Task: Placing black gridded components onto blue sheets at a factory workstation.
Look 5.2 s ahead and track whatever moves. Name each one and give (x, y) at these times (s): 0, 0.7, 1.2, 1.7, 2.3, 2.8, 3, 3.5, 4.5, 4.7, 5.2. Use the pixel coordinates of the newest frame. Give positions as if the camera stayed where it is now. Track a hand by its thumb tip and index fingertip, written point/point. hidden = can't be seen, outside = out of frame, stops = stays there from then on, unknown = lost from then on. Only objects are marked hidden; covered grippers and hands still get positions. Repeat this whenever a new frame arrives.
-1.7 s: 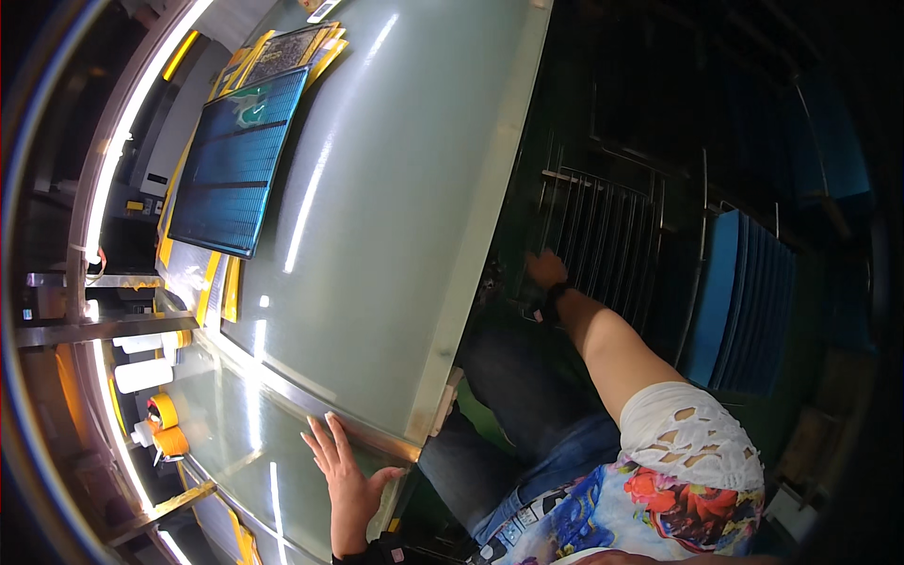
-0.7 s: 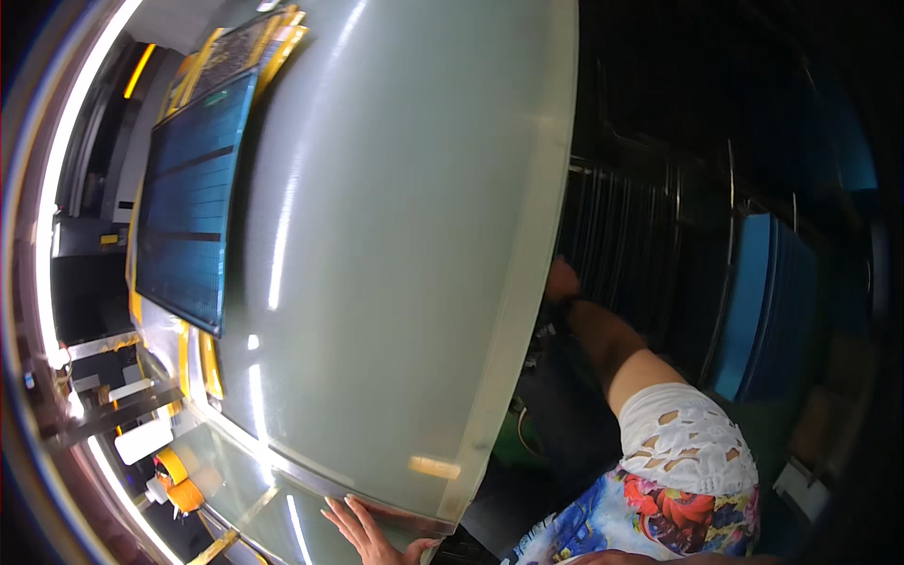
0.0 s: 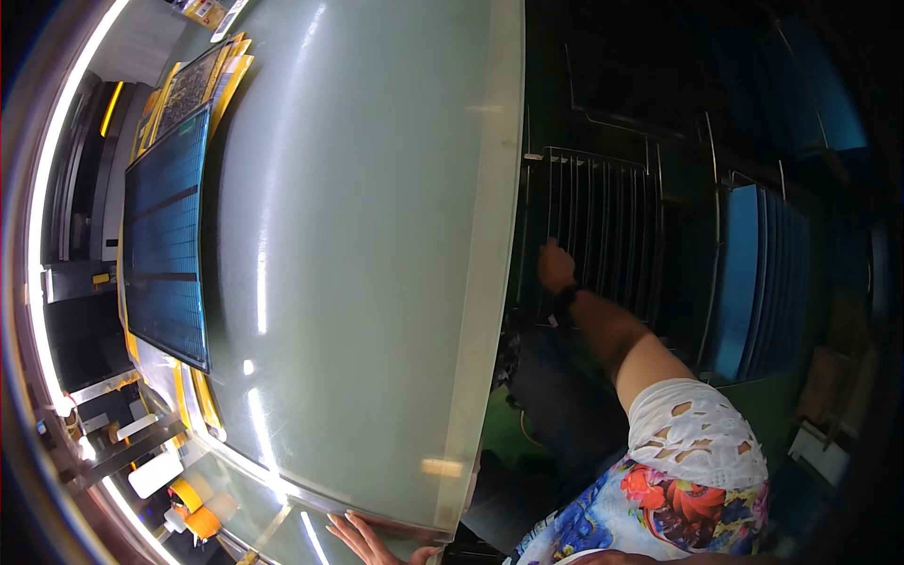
empty metal wire rack: (596, 236) (593, 230) (624, 225) (640, 240) (638, 231) (646, 234) (646, 236) (604, 240) (513, 254) stops
left hand: (429, 549)/(350, 514) (430, 555)/(353, 522) (422, 523)/(341, 486) (411, 513)/(336, 470) (413, 514)/(340, 472) (415, 510)/(345, 468) (415, 506)/(348, 464) (418, 512)/(350, 473) (363, 475)/(323, 478) (366, 476)/(325, 485) (376, 465)/(334, 474)
right hand: (539, 252)/(548, 245) (503, 209)/(502, 207) (497, 205)/(503, 207) (520, 212)/(525, 215) (514, 218)/(521, 216) (520, 222)/(525, 213) (519, 221)/(524, 210) (511, 249)/(515, 248) (466, 347)/(467, 330) (459, 368)/(456, 343) (452, 347)/(445, 321)

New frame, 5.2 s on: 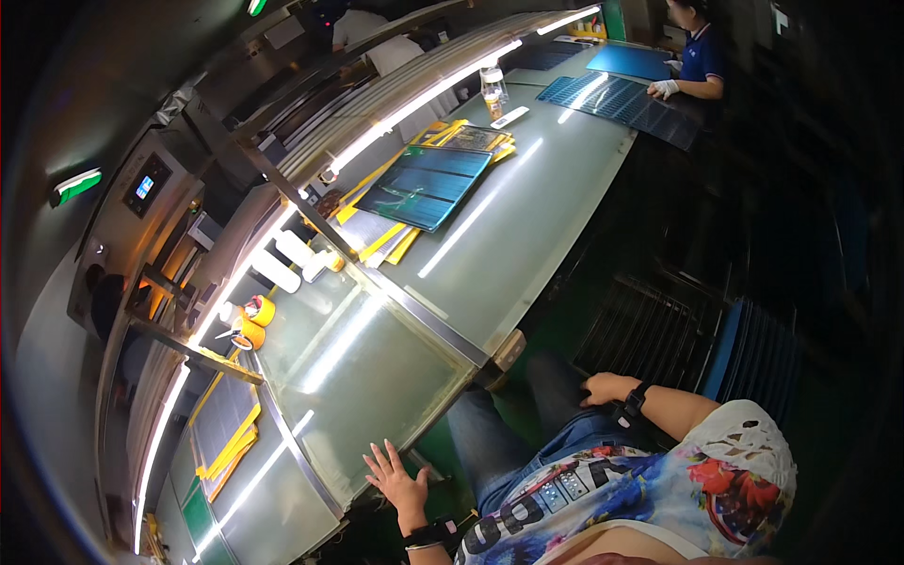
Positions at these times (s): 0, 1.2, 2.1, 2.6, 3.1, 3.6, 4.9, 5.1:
left hand: (430, 472)/(387, 443) (430, 478)/(391, 453) (383, 427)/(380, 397) (389, 424)/(391, 397) (372, 432)/(373, 403) (356, 430)/(357, 402) (371, 457)/(367, 437) (370, 460)/(365, 442)
right hand: (581, 408)/(583, 388) (514, 291)/(511, 275) (514, 279)/(522, 258) (512, 279)/(519, 259) (500, 278)/(506, 263) stops

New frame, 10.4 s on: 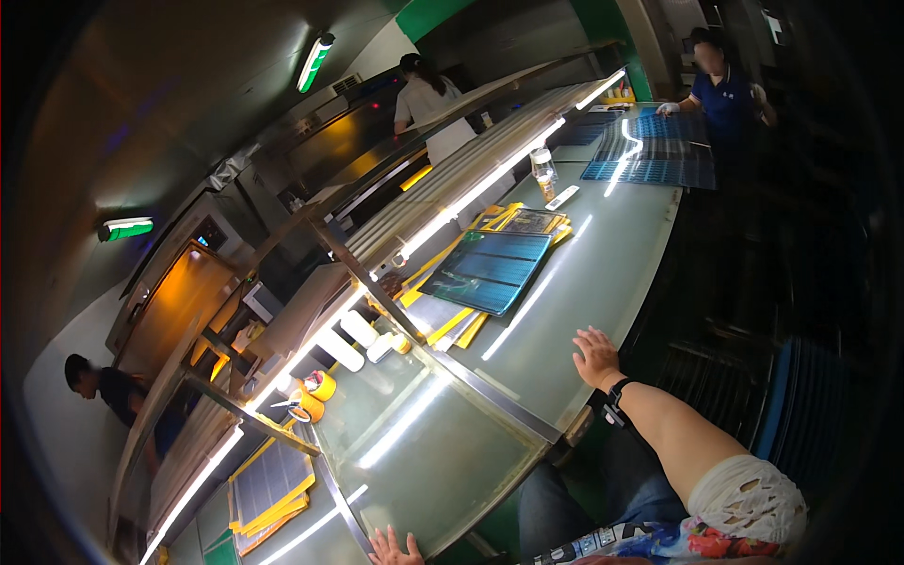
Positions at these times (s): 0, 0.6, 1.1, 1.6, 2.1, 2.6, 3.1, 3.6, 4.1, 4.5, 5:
left hand: (410, 539)/(385, 530) (409, 539)/(387, 531) (414, 540)/(390, 530) (417, 532)/(397, 522) (507, 547)/(511, 518) (542, 563)/outside (548, 501)/(539, 468) (441, 511)/(413, 505) stops

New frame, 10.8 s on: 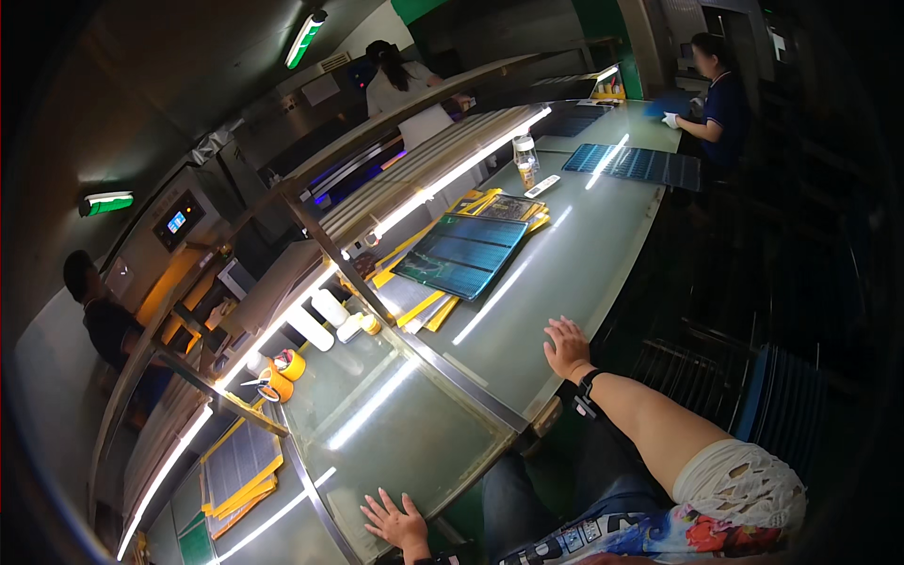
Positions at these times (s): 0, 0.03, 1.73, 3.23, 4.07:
right hand: (546, 344)/(547, 330) (546, 344)/(547, 330) (540, 343)/(542, 328) (542, 354)/(538, 342) (558, 476)/(554, 449)

